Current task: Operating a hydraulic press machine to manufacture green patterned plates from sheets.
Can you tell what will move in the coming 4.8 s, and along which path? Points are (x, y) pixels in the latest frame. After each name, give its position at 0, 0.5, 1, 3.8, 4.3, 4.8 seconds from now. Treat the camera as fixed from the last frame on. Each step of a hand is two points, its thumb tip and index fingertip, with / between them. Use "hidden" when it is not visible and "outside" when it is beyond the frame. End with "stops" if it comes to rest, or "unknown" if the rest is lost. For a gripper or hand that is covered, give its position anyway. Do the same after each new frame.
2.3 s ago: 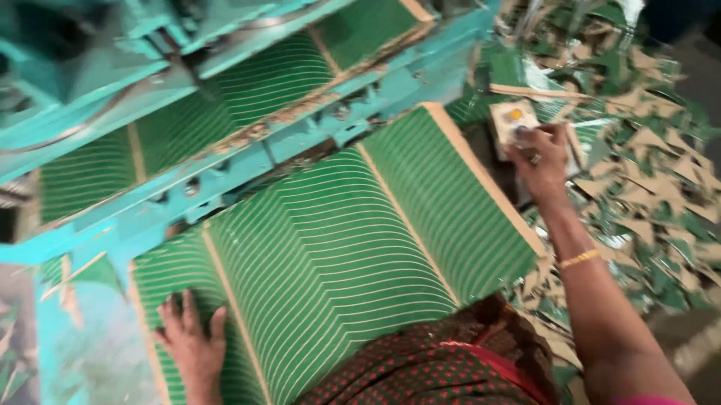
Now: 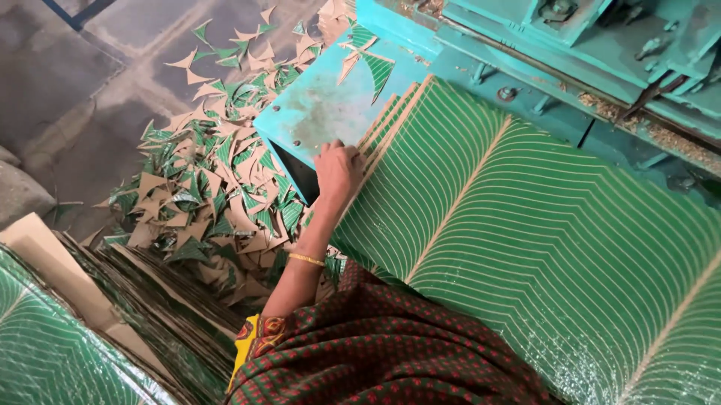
green leaf-patterned sheet: (558, 253) (640, 229) (589, 240) (593, 234) outside outside
left hand: (360, 156)/(357, 157) (385, 115)/(380, 127) (541, 84)/(543, 30) (371, 173)/(364, 168) (353, 16)/outside outside

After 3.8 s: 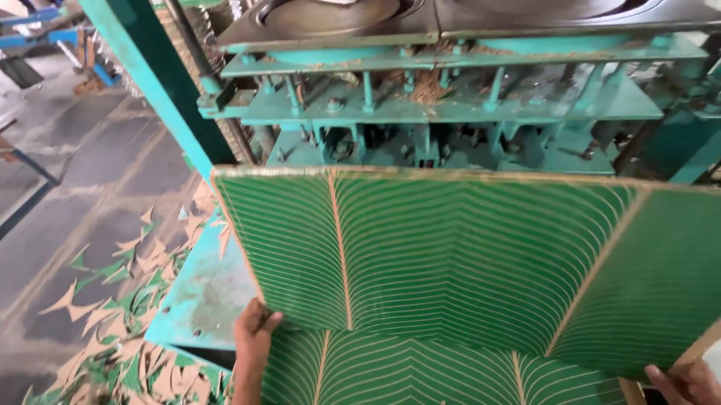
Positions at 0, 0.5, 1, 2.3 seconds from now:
green leaf-patterned sheet: (462, 268) (455, 144) (460, 13) (321, 32)
left hand: (278, 313)/(268, 312) (182, 224)/(174, 217) (224, 29)/(222, 32) unknown

